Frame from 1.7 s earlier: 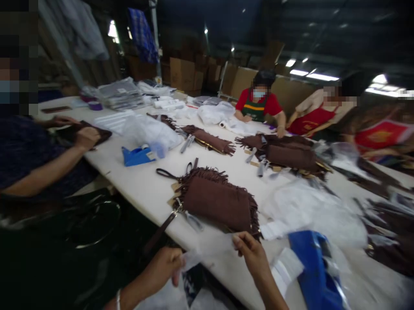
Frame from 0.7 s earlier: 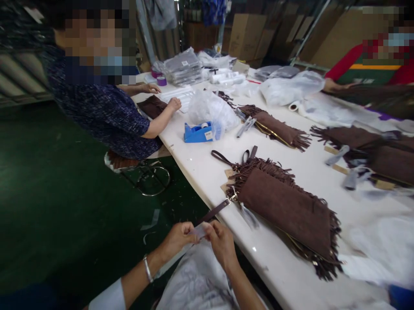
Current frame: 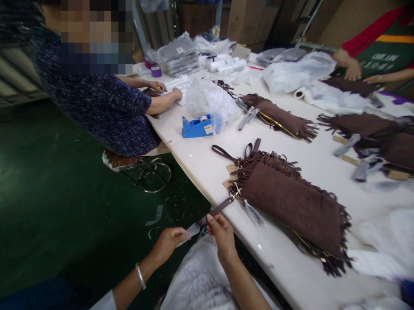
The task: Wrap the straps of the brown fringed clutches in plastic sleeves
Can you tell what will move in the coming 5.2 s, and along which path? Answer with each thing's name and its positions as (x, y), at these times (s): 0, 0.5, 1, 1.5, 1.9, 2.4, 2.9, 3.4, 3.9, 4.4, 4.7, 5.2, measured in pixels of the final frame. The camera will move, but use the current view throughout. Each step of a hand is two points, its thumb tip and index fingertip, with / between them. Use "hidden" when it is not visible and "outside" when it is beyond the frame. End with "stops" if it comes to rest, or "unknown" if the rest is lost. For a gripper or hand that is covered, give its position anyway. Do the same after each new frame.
clear plastic sleeve: (188, 233) (195, 229) (204, 228) (205, 220) (221, 210) (225, 208) (223, 225) (219, 223) (228, 204) (227, 199) (229, 196) (234, 196)
left hand: (190, 236)/(191, 239) (193, 230)/(196, 232) (207, 227)/(208, 229) (204, 220)/(202, 226) (226, 205)/(224, 212) (228, 198)/(230, 199) (235, 203)/(234, 202) (235, 196)/(233, 200) (231, 206)/(229, 207) (229, 202)/(227, 206) (228, 199)/(227, 204) (231, 197)/(232, 202)
right hand: (210, 216)/(212, 224) (209, 218)/(210, 227) (212, 220)/(213, 229) (236, 199)/(232, 202) (235, 201)/(233, 204) (237, 204)/(231, 205) (238, 207)/(233, 210) (239, 203)/(233, 211) (245, 202)/(237, 203) (246, 196)/(241, 197) (244, 193)/(241, 195) (250, 192)/(246, 192)

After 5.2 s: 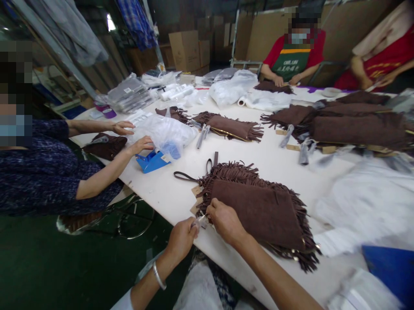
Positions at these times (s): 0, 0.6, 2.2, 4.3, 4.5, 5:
clear plastic sleeve: (199, 225) (207, 218) (199, 269) hidden hidden hidden
left hand: (196, 226)/(198, 232) (207, 218)/(207, 226) (202, 234)/(201, 236) unknown
right hand: (211, 214)/(209, 216) (213, 216)/(211, 217) (209, 239)/(207, 243) outside outside outside

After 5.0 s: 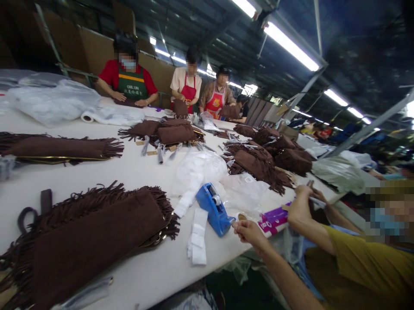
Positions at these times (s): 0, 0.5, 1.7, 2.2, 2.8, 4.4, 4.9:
brown fringed clutch with wrist strap: hidden (99, 243) (85, 252) (87, 249) (88, 249) hidden hidden
small piece of clear tape: (233, 223) hidden outside outside outside hidden hidden

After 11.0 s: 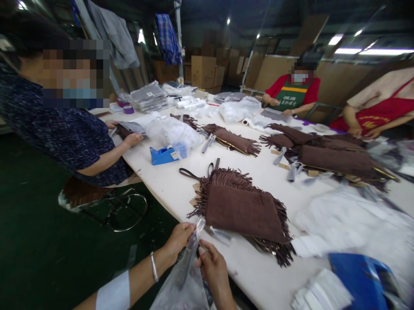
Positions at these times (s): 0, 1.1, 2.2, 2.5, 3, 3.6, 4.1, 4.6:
clear plastic sleeve: (188, 257) (179, 260) (178, 260) (182, 255) (184, 265) (186, 265) (191, 266) (196, 267)
left hand: (198, 225)/(197, 233) (180, 263)/(177, 274) (189, 250)/(185, 258) (191, 253)/(188, 258) (201, 231)/(198, 237) (202, 231)/(199, 238) (203, 225)/(201, 236) (203, 231)/(204, 236)

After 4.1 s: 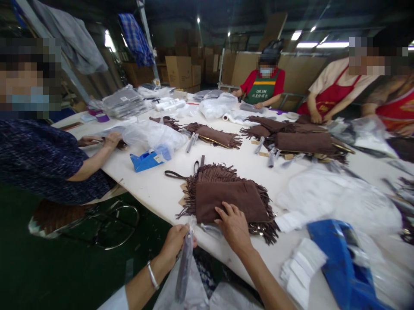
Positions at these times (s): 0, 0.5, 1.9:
right hand: (219, 219)/(217, 208) (195, 250)/(195, 238) (182, 252)/(183, 251)

